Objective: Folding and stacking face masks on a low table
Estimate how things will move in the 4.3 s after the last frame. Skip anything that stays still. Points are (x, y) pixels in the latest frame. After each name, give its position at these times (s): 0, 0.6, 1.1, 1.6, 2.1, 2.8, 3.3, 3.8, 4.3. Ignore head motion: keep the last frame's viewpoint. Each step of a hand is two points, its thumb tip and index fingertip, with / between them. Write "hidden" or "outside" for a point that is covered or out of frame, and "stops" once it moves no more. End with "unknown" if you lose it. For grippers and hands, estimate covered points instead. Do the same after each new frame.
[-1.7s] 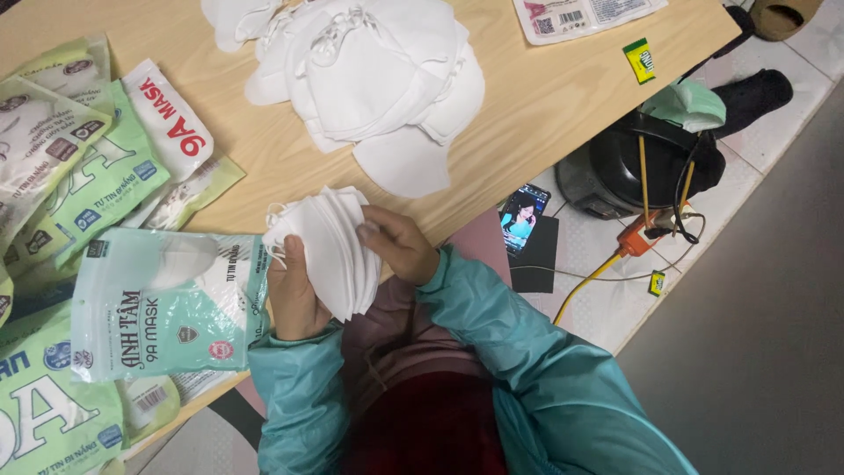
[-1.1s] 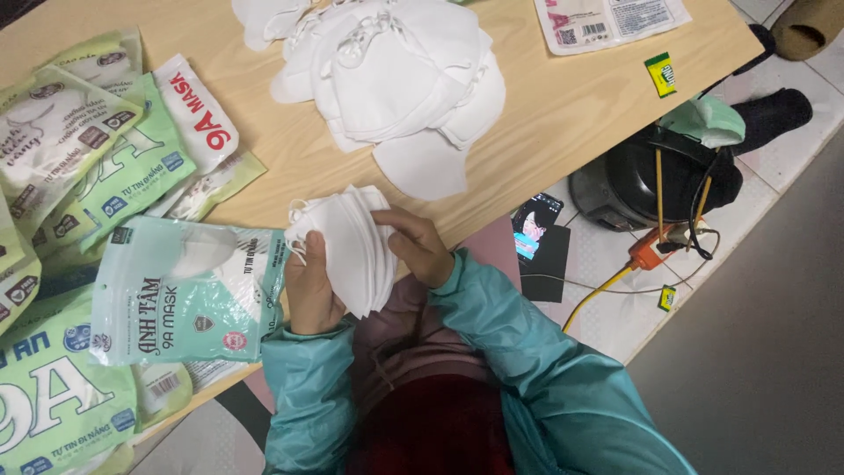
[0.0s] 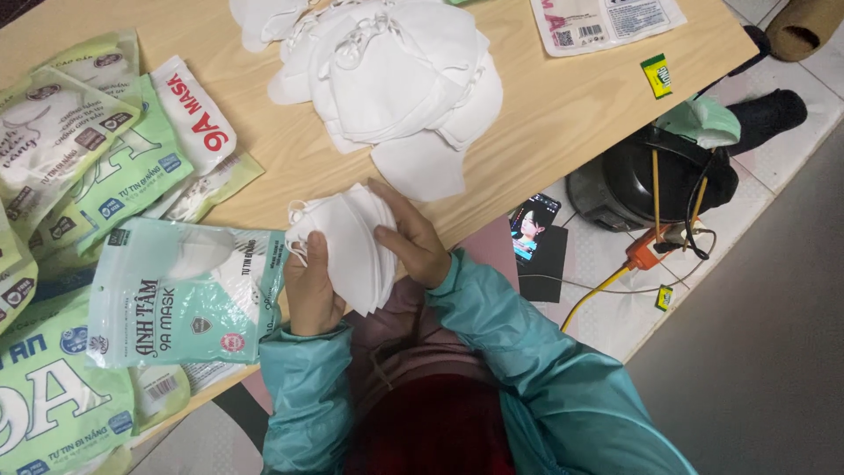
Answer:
stack of white folded masks: (347, 247) (345, 247) (349, 242) (341, 231) (317, 244) (336, 249) (321, 236) (324, 231) (254, 275)
white pouch with red 9A MASK lettering: (607, 21) (607, 21) (607, 21) (607, 21) (607, 21) (607, 21) (607, 21) (609, 10) (361, 107)
left hand: (314, 228)/(328, 223) (312, 227)/(328, 223) (326, 228)/(322, 218) (348, 245)/(290, 216) (350, 264)/(253, 221) (347, 269)/(278, 229) (350, 247)/(307, 230) (337, 251)/(290, 228) (289, 271)/(256, 269)
right hand: (386, 227)/(377, 187) (382, 239)/(369, 204) (374, 247)/(386, 173) (369, 241)/(373, 198) (352, 248)/(356, 196) (369, 250)/(367, 212) (537, 101)/(533, 79) (564, 76)/(566, 59) (339, 146)/(331, 87)

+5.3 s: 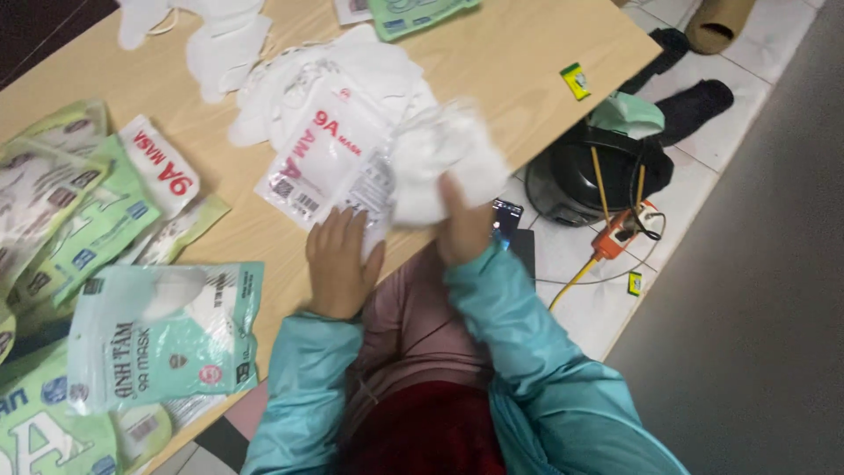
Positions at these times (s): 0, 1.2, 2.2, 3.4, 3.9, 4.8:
stack of white folded masks: (444, 165) (379, 268) (343, 257) hidden hidden hidden
white pouch with red 9A MASK lettering: (330, 165) (299, 206) (264, 253) (293, 246) (319, 251) (32, 472)
left hand: (382, 248)/(364, 216) (361, 220)/(318, 185) (297, 258)/(296, 251) (341, 275)/(339, 255) (343, 301)/(319, 288) outside
right hand: (439, 165)/(465, 151) (386, 270)/(383, 251) (357, 251)/(357, 240) (325, 270)/(321, 255) (321, 285)/(314, 259) (321, 286)/(309, 271)

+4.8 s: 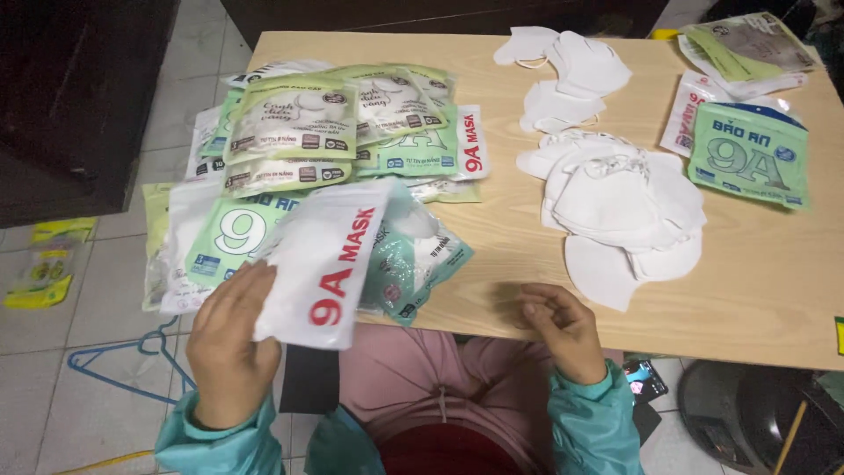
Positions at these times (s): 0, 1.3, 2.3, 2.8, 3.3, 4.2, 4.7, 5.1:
white pouch with red 9A MASK lettering: (320, 264) (307, 191) stops
teal Anh Tam mask pouch: (402, 257) (402, 257) (406, 211) stops
white folded mask: hidden hidden hidden hidden hidden (646, 206) (641, 222) (545, 285)
left hand: (279, 316)/(273, 272) (460, 318)/(462, 296) (438, 273)/(442, 262) (525, 240)/(527, 239) (527, 239)/(527, 243) (522, 240)/(524, 241) (522, 239)/(525, 241) (505, 222)/(520, 220)
right hand: (528, 308)/(524, 290) (470, 314)/(471, 294) (482, 319)/(482, 302) (571, 269)/(579, 253) (569, 234)/(577, 194) (641, 240)/(635, 221) (630, 258)/(633, 244) (563, 288)/(561, 278)

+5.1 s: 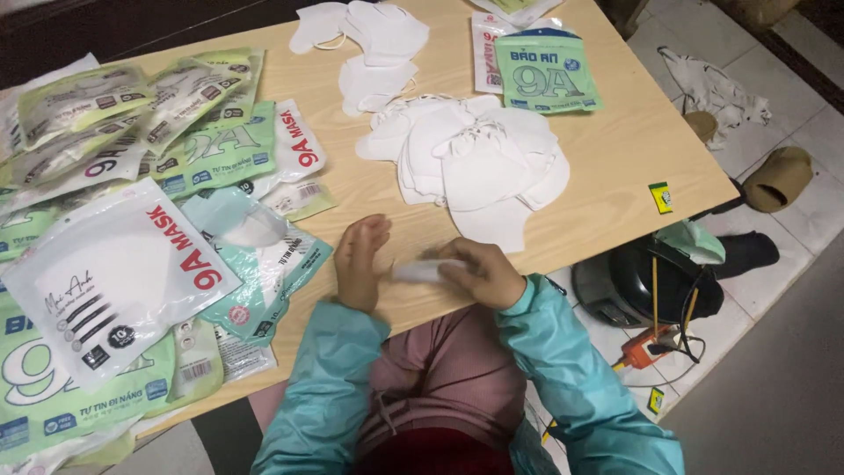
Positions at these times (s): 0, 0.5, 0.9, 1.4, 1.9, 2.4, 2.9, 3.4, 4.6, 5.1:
white folded mask: (425, 270) (408, 247) (406, 247) (402, 242) hidden hidden hidden hidden hidden hidden
white folded mask: (481, 174) (481, 174) (479, 168) (436, 288) (422, 263) (422, 264) (422, 261) (406, 260) hidden hidden
white folded mask: hidden hidden hidden (488, 173) (488, 173) (484, 170) (489, 165) (457, 252) (437, 275) (442, 277)
left hand: (363, 226)/(379, 216) (385, 234)/(387, 225) (382, 238)/(356, 205) (369, 227)/(388, 227) (388, 240)/(391, 233) (390, 242)/(407, 232) (388, 242)/(403, 230) (389, 235)/(401, 227) (406, 251)/(395, 219) (397, 249)/(405, 237)
right hand: (441, 267)/(436, 257) (471, 205)/(467, 189) (477, 203)/(471, 191) (445, 252)/(436, 248) (474, 211)/(471, 195) (487, 206)/(483, 200) (495, 190)/(490, 186) (477, 215)/(468, 213) (430, 251)/(432, 244) (473, 212)/(469, 189)

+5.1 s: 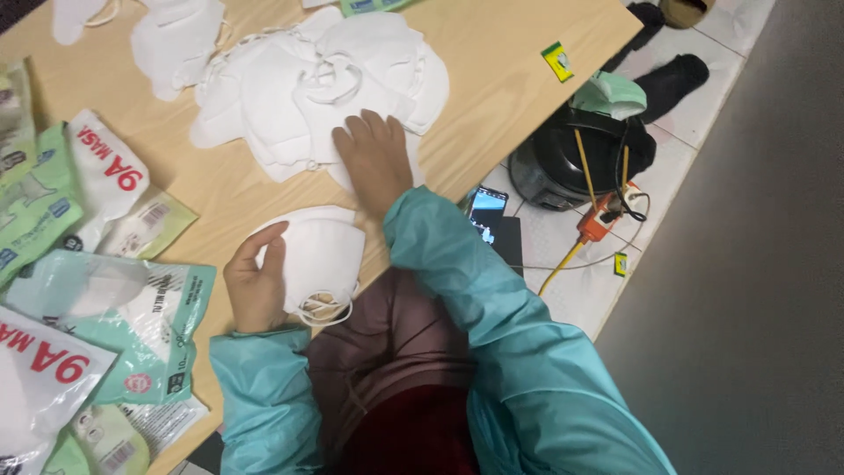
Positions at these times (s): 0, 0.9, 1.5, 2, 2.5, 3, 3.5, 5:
white folded mask: (350, 119) (322, 130) (311, 264) (306, 255) (304, 264) (312, 277) (312, 254) (307, 258)
white folded mask: hidden hidden (357, 123) (357, 123) (357, 123) (357, 123) (357, 123) (350, 186)
left hand: (277, 240)/(279, 224) (276, 239)/(279, 224) (257, 230)/(275, 221) (252, 230)/(269, 226) (247, 235)/(264, 224) (241, 232)/(264, 233) (274, 240)/(250, 215) (271, 235)/(269, 220)
right hand: (355, 160)/(337, 136) (339, 129)/(333, 123) (303, 227)/(294, 211) (337, 233)/(339, 215) (349, 245)/(355, 238) (369, 234)/(367, 224) (368, 201)/(364, 182) (390, 185)/(377, 169)

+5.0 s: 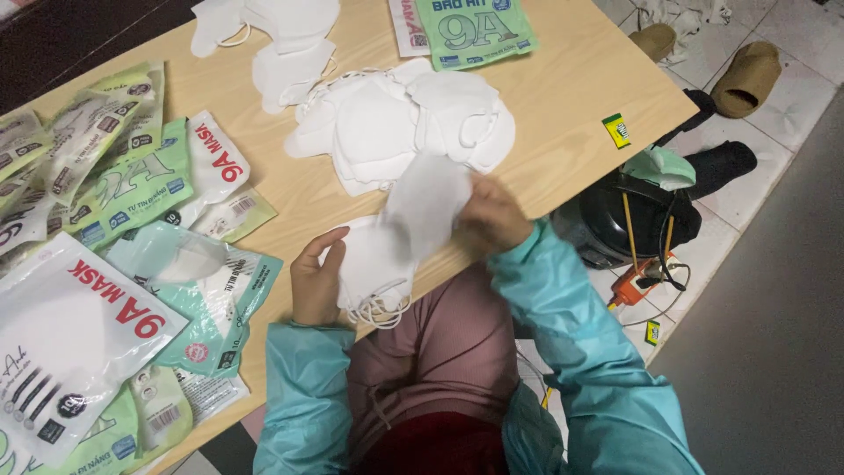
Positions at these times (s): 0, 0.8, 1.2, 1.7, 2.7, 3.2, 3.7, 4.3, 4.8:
white folded mask: (425, 208) (386, 257) (379, 263) (382, 259) hidden hidden hidden hidden hidden
white folded mask: (455, 125) (455, 125) (455, 125) (458, 120) (372, 257) (379, 263) hidden hidden hidden
white folded mask: hidden hidden hidden hidden (457, 113) (447, 124) (377, 257) stops
left hand: (339, 242)/(340, 228) (332, 235)/(337, 227) (356, 244)/(345, 224) (352, 245)/(351, 232) (347, 241)/(327, 224) (349, 241)/(346, 227) (346, 238)/(324, 219) (335, 236)/(336, 228) (339, 239)/(341, 230)
right hand: (456, 214)/(448, 198) (420, 212)/(403, 211) (391, 242)/(388, 235) (466, 159)/(458, 146) (433, 169)/(432, 149) (430, 179)/(424, 174) (408, 222)/(401, 200) (400, 202)/(395, 197) (422, 169)/(420, 159)

